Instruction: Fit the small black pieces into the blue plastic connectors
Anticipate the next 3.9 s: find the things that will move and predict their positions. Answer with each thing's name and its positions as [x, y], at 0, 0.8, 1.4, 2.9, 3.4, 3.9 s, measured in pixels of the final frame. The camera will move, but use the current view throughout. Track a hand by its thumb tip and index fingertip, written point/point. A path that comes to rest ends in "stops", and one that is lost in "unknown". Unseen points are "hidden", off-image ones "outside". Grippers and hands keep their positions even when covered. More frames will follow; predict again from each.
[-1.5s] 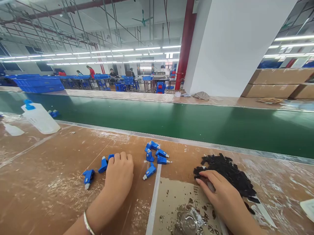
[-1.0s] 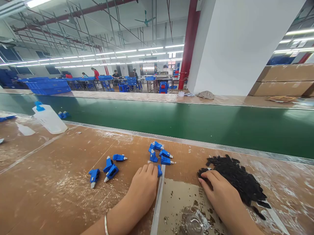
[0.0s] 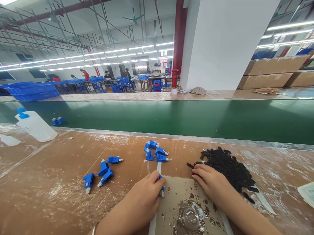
blue plastic connector: [161, 185] [163, 186] [164, 183] [180, 214] [183, 224] [181, 225]
left hand: [153, 194]/[165, 188] [151, 187]/[160, 185] [150, 187]/[163, 182] [168, 207]/[176, 202] [170, 217]/[180, 197] [171, 217]/[181, 195]
right hand: [197, 171]/[191, 175] [204, 171]/[198, 169] [209, 170]/[202, 165] [202, 208]/[192, 186] unknown

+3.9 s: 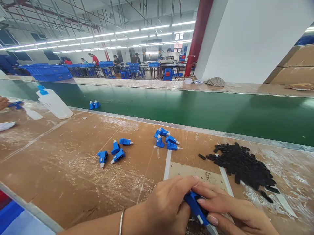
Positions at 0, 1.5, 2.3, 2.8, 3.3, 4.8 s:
blue plastic connector: [196, 208] [121, 141] stops
blue plastic connector: [159, 142] [159, 145] [169, 157] [175, 166] [178, 169] [199, 203]
small black piece: hidden hidden hidden [212, 186] [204, 204] hidden
left hand: [184, 199]/[200, 181] [155, 146]/[160, 145] [172, 162]/[174, 156] [179, 173]/[180, 165] [183, 178]/[183, 166] [204, 212]/[200, 178]
right hand: [204, 210]/[195, 202] [203, 156]/[198, 161] [211, 169]/[207, 173] [214, 188]/[203, 182] [210, 205]/[193, 197] [215, 207]/[196, 195]

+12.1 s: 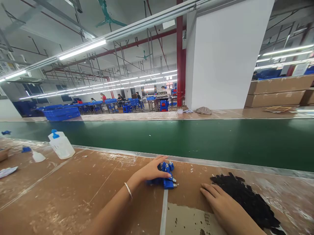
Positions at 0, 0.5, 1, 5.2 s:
bunch of blue plastic connectors: [165, 175] [165, 194] [157, 191] [157, 191]
blue plastic connector: hidden hidden [175, 209] [133, 168]
left hand: [171, 177]/[169, 156] [173, 189]/[177, 185] [182, 219]/[181, 203] [141, 168]/[141, 169]
right hand: [217, 197]/[201, 189] [214, 195]/[208, 197] [220, 195]/[214, 198] unknown

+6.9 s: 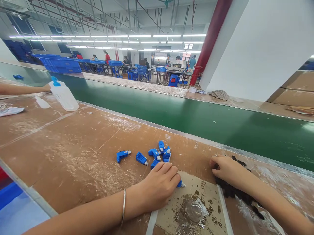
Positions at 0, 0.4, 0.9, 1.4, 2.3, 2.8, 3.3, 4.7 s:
blue plastic connector: [179, 183] [180, 183] [185, 182] [183, 183] [185, 201] [184, 212] [182, 207] hidden
small black piece: hidden [225, 179] [214, 201] [201, 211] [212, 211] hidden hidden hidden
left hand: [170, 182]/[175, 182] [175, 184]/[178, 182] [189, 189]/[186, 177] [189, 198]/[180, 180] [176, 199]/[183, 191] [184, 208]/[198, 191] [181, 203]/[193, 182] [144, 151]/[145, 153]
right hand: [219, 170]/[213, 171] [227, 176]/[219, 176] [217, 210]/[208, 194] [208, 216]/[197, 204] [211, 214]/[203, 202] unknown

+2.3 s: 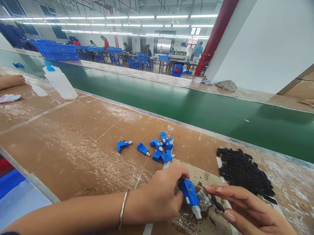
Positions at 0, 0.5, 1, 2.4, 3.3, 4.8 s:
blue plastic connector: [190, 195] [193, 210] [189, 204] hidden [135, 135] [135, 135]
blue plastic connector: [143, 149] [143, 149] [143, 149] [146, 152] [190, 173] [187, 176]
left hand: [179, 190]/[186, 183] [188, 200]/[205, 184] [184, 195]/[199, 175] [145, 142]/[146, 143] [191, 168]/[189, 176] [194, 174]/[188, 181]

